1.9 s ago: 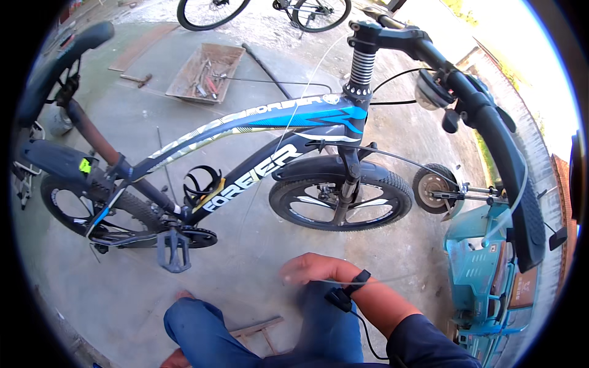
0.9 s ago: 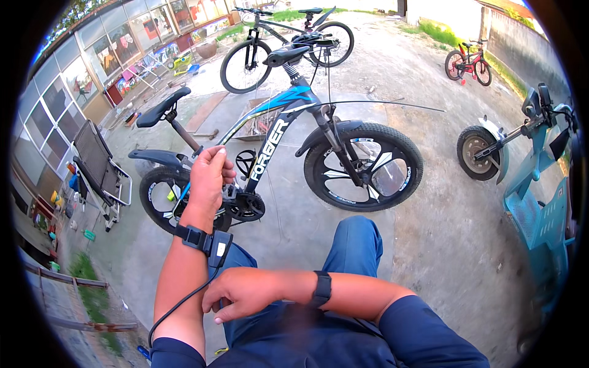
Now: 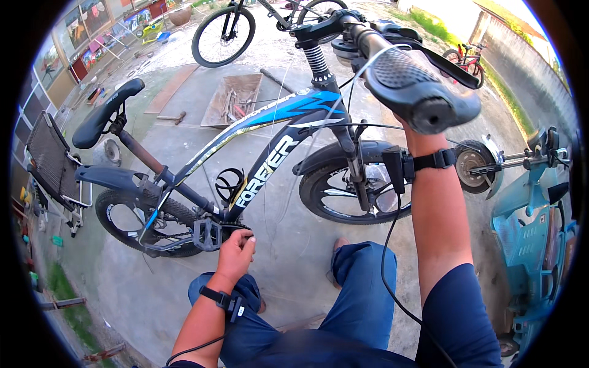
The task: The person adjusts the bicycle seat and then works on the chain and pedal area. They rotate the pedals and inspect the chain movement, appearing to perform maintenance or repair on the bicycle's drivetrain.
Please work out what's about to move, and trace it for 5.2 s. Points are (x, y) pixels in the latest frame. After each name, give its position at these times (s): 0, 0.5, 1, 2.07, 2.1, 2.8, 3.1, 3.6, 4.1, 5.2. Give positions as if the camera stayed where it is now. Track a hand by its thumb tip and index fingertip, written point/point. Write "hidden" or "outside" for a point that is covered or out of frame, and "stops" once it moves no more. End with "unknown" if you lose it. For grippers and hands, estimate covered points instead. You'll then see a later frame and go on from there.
left hand: (254, 239)/(252, 234) (262, 239)/(260, 230) (249, 132)/(239, 114) (250, 136)/(239, 121) (250, 137)/(240, 121) (257, 134)/(243, 122) (256, 135)/(241, 124) (258, 132)/(245, 121) (257, 133)/(245, 121) (254, 136)/(243, 122)
right hand: (374, 52)/(365, 53) (369, 52)/(357, 52) (354, 72)/(357, 73) (354, 76)/(346, 84) (350, 78)/(343, 85) (330, 78)/(327, 79) (327, 86)/(324, 85) (330, 83)/(327, 84) (334, 85)/(331, 91) (377, 80)/(362, 91)

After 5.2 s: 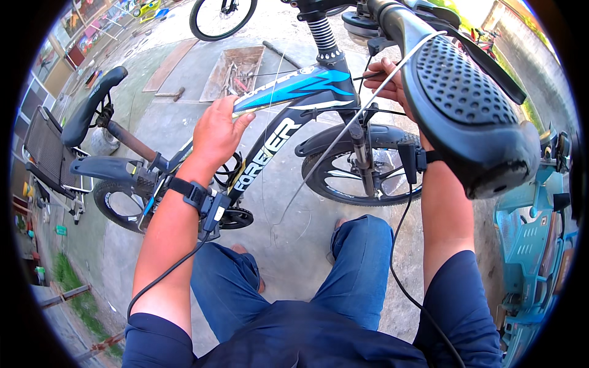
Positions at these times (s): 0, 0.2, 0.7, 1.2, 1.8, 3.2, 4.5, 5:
left hand: (251, 117)/(240, 102) (250, 117)/(238, 102) (250, 115)/(240, 101) (248, 116)/(237, 98) (243, 120)/(238, 107) (237, 119)/(230, 103) (254, 120)/(247, 99) (239, 119)/(233, 107)
right hand: (390, 60)/(373, 69) (381, 52)/(365, 62) (396, 46)/(382, 49) (383, 35)/(371, 34) (420, 124)/(407, 124) (407, 132)/(399, 121) (379, 45)/(371, 41) (388, 52)/(381, 56)

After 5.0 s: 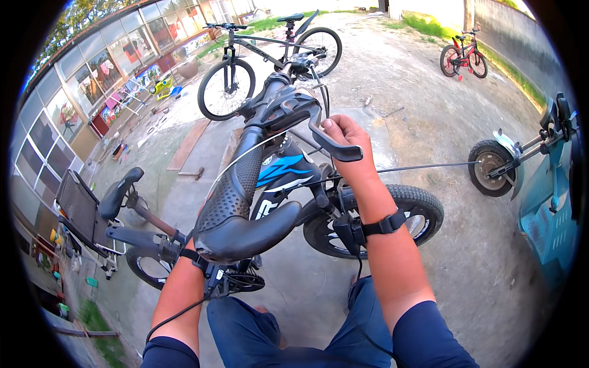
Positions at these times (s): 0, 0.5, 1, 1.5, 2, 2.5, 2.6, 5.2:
thin silver inner cable: (230, 166) (230, 166) (230, 166) (285, 246) (370, 193) (351, 191) stops
left hand: (232, 203)/(227, 192) (240, 204)/(232, 186) (221, 209)/(213, 196) (203, 262)/(205, 259) (210, 262)/(212, 259) stops
right hand: (327, 122)/(325, 128) (337, 123)/(333, 126) (341, 172)/(345, 155) (327, 245)/(327, 239) (334, 250)/(335, 251) (331, 255)/(332, 256) stops

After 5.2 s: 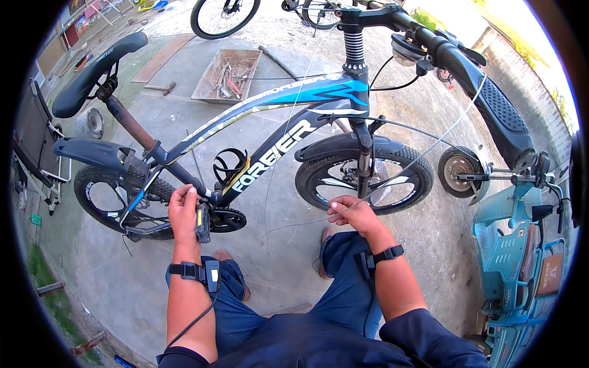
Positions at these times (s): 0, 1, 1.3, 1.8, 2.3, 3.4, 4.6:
thin silver inner cable: (437, 143) (405, 129) (404, 129) (426, 147) (436, 158) (437, 161) (366, 187)
left hand: (192, 189)/(191, 186) (188, 189)/(189, 186) (187, 189)/(188, 186) (191, 189)/(191, 186) (194, 188)/(194, 185) (191, 188)/(194, 186) (164, 207)/(166, 203)

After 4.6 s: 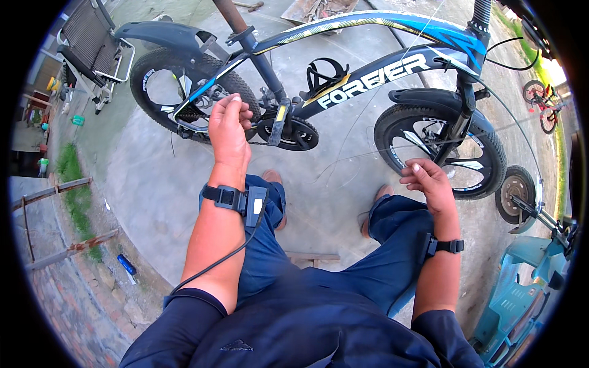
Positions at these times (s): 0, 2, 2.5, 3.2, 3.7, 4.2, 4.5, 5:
thin silver inner cable: (469, 143) (425, 168) stops
long black cable housing: (511, 115) hidden hidden (326, 155) (327, 156) (326, 153) (329, 157) (329, 162)
left hand: (235, 98)/(238, 96) (190, 128)/(194, 123) (184, 130)/(188, 125) (187, 130)/(192, 126) (192, 128)/(197, 125) (200, 125)/(206, 123) unknown
right hand: (415, 165)/(408, 165) (324, 132)/(320, 133) (311, 134)/(309, 133) (320, 139)/(322, 143) (322, 144)/(322, 147) (323, 144)/(321, 147) (323, 148)/(324, 150) (324, 154)/(326, 156)

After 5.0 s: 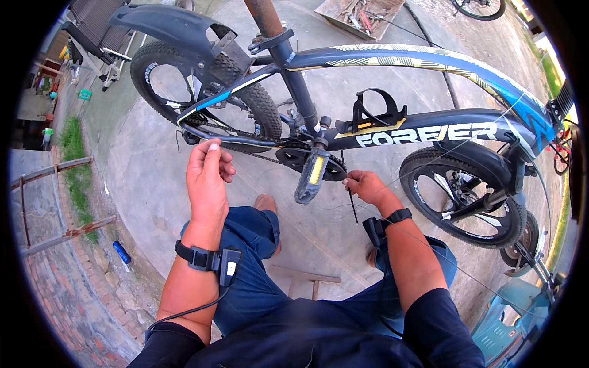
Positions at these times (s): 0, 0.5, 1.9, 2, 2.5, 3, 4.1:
long black cable housing: (351, 195) (364, 195) (352, 203) hidden hidden hidden hidden
left hand: (212, 145)/(219, 142) (219, 140)/(226, 137) (221, 152)/(226, 145) (223, 150)/(228, 144) (223, 155)/(227, 148) (222, 158)/(225, 152) unknown
right hand: (346, 181)/(347, 184) (362, 197)/(363, 198) (355, 195)/(356, 197) (355, 194)/(353, 195) (350, 169)/(335, 166) (344, 168)/(335, 165) (344, 176)/(337, 173)

